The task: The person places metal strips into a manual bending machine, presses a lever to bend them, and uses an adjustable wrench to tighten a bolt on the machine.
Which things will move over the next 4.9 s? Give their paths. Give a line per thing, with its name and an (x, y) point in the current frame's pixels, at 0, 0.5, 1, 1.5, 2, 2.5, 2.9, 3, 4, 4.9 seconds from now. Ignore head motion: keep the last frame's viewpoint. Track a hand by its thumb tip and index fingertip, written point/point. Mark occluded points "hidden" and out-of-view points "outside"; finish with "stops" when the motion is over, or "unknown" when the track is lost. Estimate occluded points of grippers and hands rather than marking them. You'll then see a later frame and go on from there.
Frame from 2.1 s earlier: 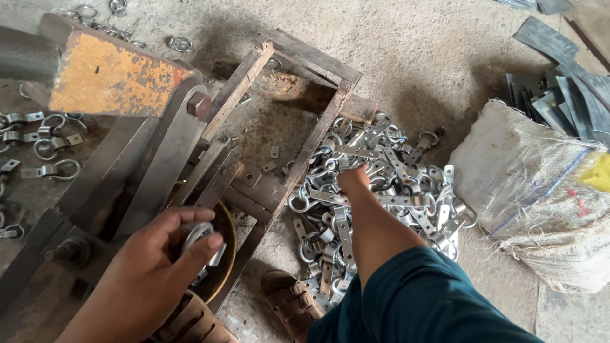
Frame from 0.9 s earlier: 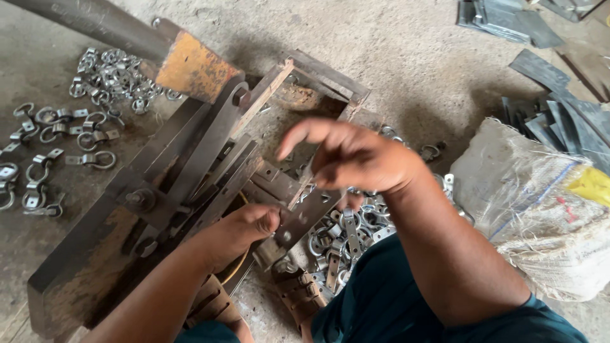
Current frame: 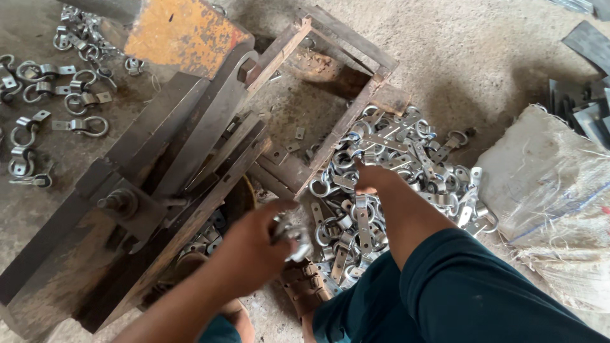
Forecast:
bunch of metal ring brackets: (292, 238) (300, 230) (269, 224) (254, 256) (286, 251) (299, 242) (297, 245) (293, 247) (289, 263) (274, 275)
left hand: (297, 243)/(292, 212) (322, 251)/(305, 208) (254, 192)/(264, 196) (256, 213)/(267, 216) (278, 247)/(281, 231) (292, 243)/(297, 224) (286, 242)/(291, 228) (286, 242)/(290, 229) (295, 264)/(294, 276) (285, 296)/(278, 293)
right hand: (358, 191)/(358, 155) (332, 183)/(316, 157) (286, 227)/(282, 175) (276, 248)/(265, 168) (366, 145)/(371, 114) (374, 166)/(380, 137) (369, 169)/(376, 134) (365, 154)/(381, 127) (361, 123)/(365, 103) (345, 142)/(372, 116)

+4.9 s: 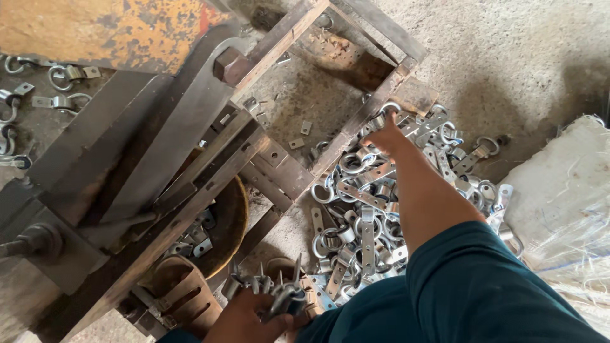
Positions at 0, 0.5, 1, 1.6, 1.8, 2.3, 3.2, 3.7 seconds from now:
bunch of metal ring brackets: (274, 293) (278, 281) (306, 251) (324, 235) (324, 254) hidden hidden hidden
left hand: (285, 322)/(278, 313) (286, 298)/(282, 296) (318, 265)/(308, 257) (329, 255)/(321, 227) (323, 266)/(315, 232) outside/(241, 295) (72, 225)/(38, 191) (68, 214)/(56, 191)
right hand: (365, 141)/(399, 112) (367, 153)/(381, 115) (333, 249)/(323, 191) (350, 215)/(355, 167) (365, 196)/(376, 151) (392, 157)/(409, 130) (341, 168)/(371, 131) (358, 181)/(362, 135)

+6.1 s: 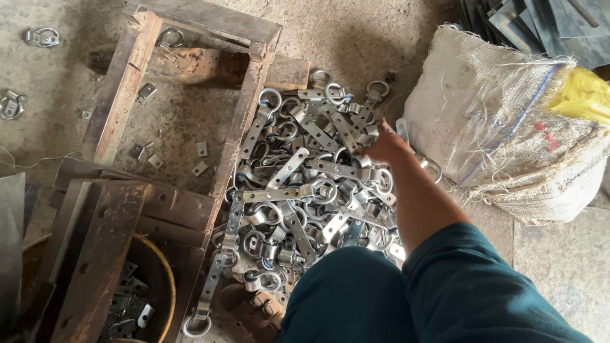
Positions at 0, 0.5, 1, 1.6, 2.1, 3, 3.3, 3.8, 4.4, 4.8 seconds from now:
right hand: (361, 152)/(385, 117) (348, 197)/(368, 137) (329, 217)/(332, 154) (258, 230)/(263, 180) (266, 202)/(243, 170) (319, 167)/(320, 111) (169, 78)/(195, 28) unknown

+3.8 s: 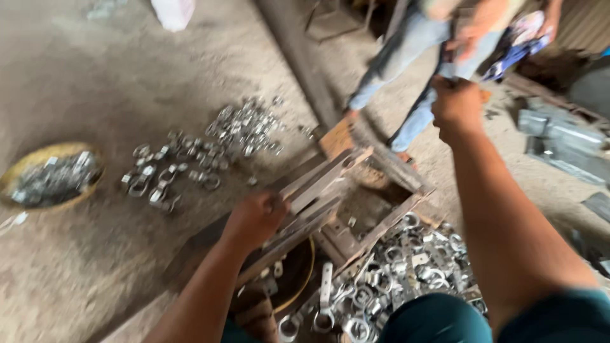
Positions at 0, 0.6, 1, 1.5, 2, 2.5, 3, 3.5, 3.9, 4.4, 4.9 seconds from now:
adjustable wrench: (451, 78) (299, 266) (305, 264) (305, 257) (304, 263) (304, 259) (301, 265) (302, 261) (302, 258) (301, 255) (326, 234)
left hand: (289, 207)/(282, 204) (271, 225)/(265, 231) (275, 221)/(273, 215) (275, 220)/(272, 214) (269, 220)/(268, 216) (271, 217)/(270, 219) (273, 219)/(271, 223) (271, 215)/(266, 218) (268, 215)/(266, 220) (264, 258)/(256, 263) (281, 274)/(267, 255)
right hand: (437, 82)/(436, 92) (297, 264)/(285, 297) (298, 257)/(289, 279) (302, 249)/(291, 276) (296, 251)/(288, 277) (303, 248)/(294, 275) (297, 252)/(289, 281) (298, 245)/(291, 272) (294, 247)/(298, 277) (295, 251)/(303, 278) (322, 238)/(334, 251)

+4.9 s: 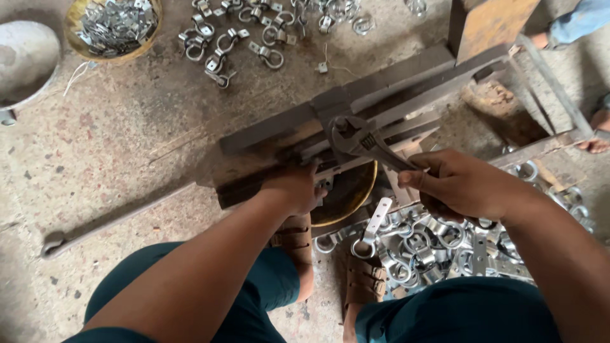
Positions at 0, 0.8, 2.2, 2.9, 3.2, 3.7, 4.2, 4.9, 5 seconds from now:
adjustable wrench: (405, 169) (402, 164) (417, 102) (417, 108) (416, 106) (416, 115) (414, 137) (411, 163) (409, 165)
left hand: (327, 191)/(315, 162) (360, 154)/(340, 149) (356, 151)/(335, 153) (345, 151)/(335, 149) (359, 151)/(337, 150) (357, 149)/(335, 152) (357, 148)/(336, 146) stops
right hand: (398, 174)/(408, 193) (394, 168)/(407, 182) (417, 112)/(422, 92) (416, 124)/(425, 103) (417, 121)/(426, 99) (414, 130)/(427, 110) (412, 151)/(425, 136) (450, 192)/(412, 158) (448, 192)/(410, 156)

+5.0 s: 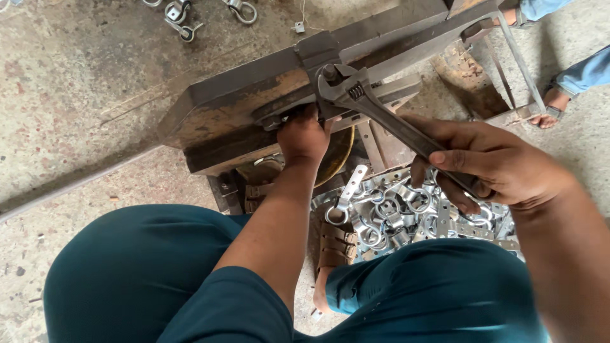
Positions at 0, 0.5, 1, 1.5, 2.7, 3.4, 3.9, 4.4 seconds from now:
adjustable wrench: (400, 129) (377, 149) (336, 162) (353, 153) hidden hidden hidden hidden
long perforated metal strip with ring: (347, 195) (347, 195) (347, 195) (347, 195) (347, 195) (354, 184) (355, 184) (382, 167)
left hand: (337, 116)/(318, 110) (336, 121)/(319, 116) (316, 115)/(315, 112) (327, 121)/(321, 118) (233, 67)/(206, 45) (271, 130)/(245, 55) (274, 127)/(249, 59) (267, 127)/(250, 56)
right hand: (439, 156)/(401, 120) (398, 173)/(372, 167) (328, 195)/(320, 172) (355, 179)/(345, 160) (382, 174)/(387, 173) (333, 200)/(366, 188) (341, 195)/(370, 186) (382, 159)/(419, 146)

